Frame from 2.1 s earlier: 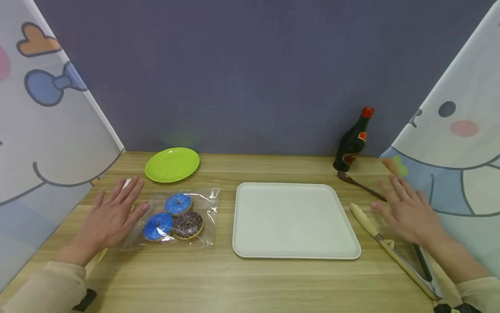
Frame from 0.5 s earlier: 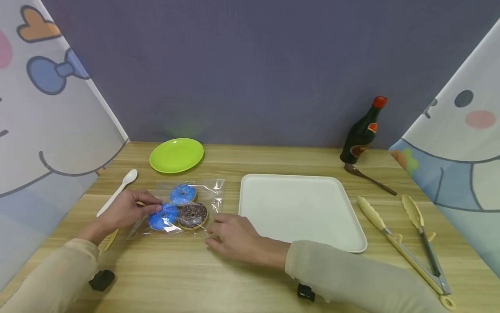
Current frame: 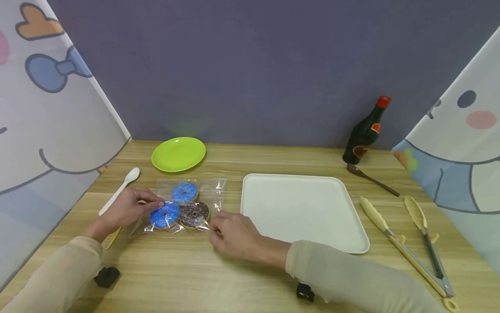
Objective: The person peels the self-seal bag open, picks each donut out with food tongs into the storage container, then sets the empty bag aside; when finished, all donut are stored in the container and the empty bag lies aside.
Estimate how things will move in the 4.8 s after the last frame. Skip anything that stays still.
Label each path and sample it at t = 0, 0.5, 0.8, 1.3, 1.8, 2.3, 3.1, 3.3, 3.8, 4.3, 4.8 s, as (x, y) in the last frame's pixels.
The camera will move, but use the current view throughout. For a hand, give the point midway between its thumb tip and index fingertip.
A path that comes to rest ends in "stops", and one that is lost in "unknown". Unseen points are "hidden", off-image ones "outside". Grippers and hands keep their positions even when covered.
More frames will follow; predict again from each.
right hand: (211, 239) (221, 236) (228, 236) (222, 232) (210, 220) (210, 218) (227, 214) (229, 215) (225, 205) (214, 201) (218, 199)

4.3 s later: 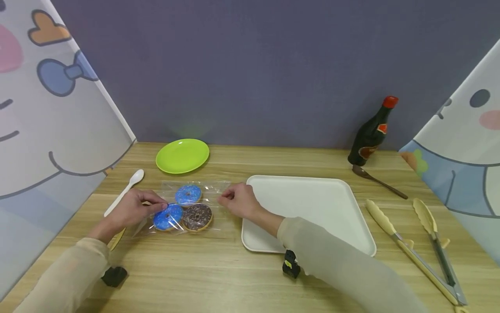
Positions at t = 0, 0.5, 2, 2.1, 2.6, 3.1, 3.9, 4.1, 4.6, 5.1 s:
right hand: (217, 202) (221, 200) (236, 199) (236, 200) (242, 210) (269, 231) (362, 246) (394, 245) (445, 257) (452, 267)

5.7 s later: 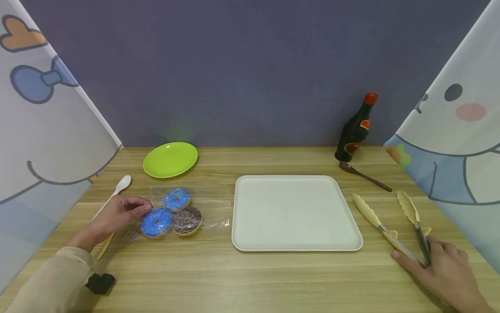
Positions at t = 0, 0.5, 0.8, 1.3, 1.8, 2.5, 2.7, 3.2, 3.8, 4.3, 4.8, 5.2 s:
metal tongs with cream tips: (405, 237) (404, 236) (405, 235) (400, 228) (361, 223) (297, 219) (282, 218) (264, 213) (251, 212) (243, 213) (239, 215) (237, 215)
right hand: (422, 254) (423, 252) (424, 253) (417, 242) (374, 235) (307, 226) (291, 226) (270, 219) (255, 216) (248, 217) (243, 218) (242, 219)

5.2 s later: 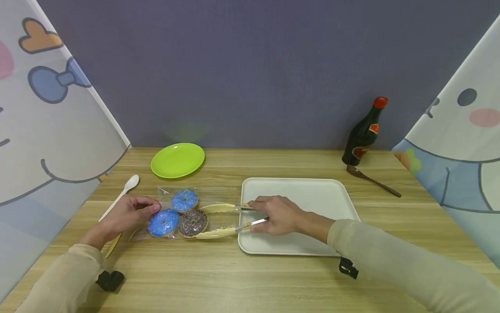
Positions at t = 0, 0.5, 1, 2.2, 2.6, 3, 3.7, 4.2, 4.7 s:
metal tongs with cream tips: (244, 217) (246, 217) (252, 217) (287, 214) (298, 208) (304, 203) (303, 203) (304, 205) (320, 215)
chocolate sprinkled donut: (193, 223) (194, 222) (200, 220) (236, 208) (249, 197) (258, 189) stops
right hand: (248, 221) (250, 222) (256, 223) (294, 220) (305, 214) (310, 208) (308, 207) (311, 209) (327, 219)

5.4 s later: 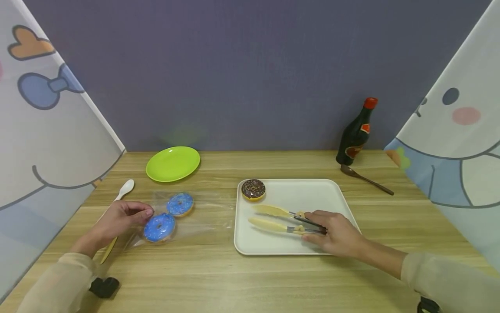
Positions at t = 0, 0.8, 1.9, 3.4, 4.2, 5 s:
metal tongs with cream tips: (298, 223) (267, 221) (239, 214) (225, 214) (229, 216) (249, 221)
blue sprinkled donut: (180, 205) (180, 205) (180, 205) (180, 204) (184, 206) (201, 210)
right hand: (304, 230) (273, 229) (242, 220) (224, 217) (230, 222) (253, 229)

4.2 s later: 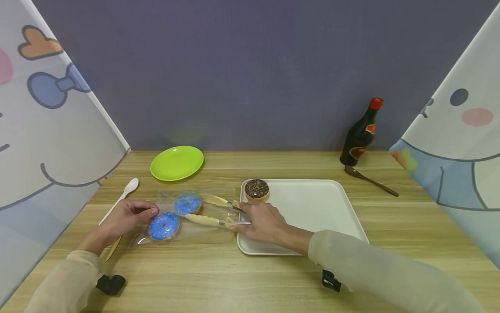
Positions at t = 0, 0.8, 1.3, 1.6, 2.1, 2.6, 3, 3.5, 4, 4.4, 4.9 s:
metal tongs with cream tips: (233, 216) (252, 221) (270, 227) (285, 233) (313, 238) (327, 227) (329, 220) (328, 213) (328, 213) (333, 217) (339, 233)
blue sprinkled donut: (187, 205) (205, 209) (222, 212) (234, 218) (261, 217) (279, 203) (285, 196) (287, 190) stops
right hand: (233, 221) (257, 229) (276, 234) (292, 241) (319, 246) (335, 237) (340, 228) (340, 222) (338, 221) (344, 226) (351, 244)

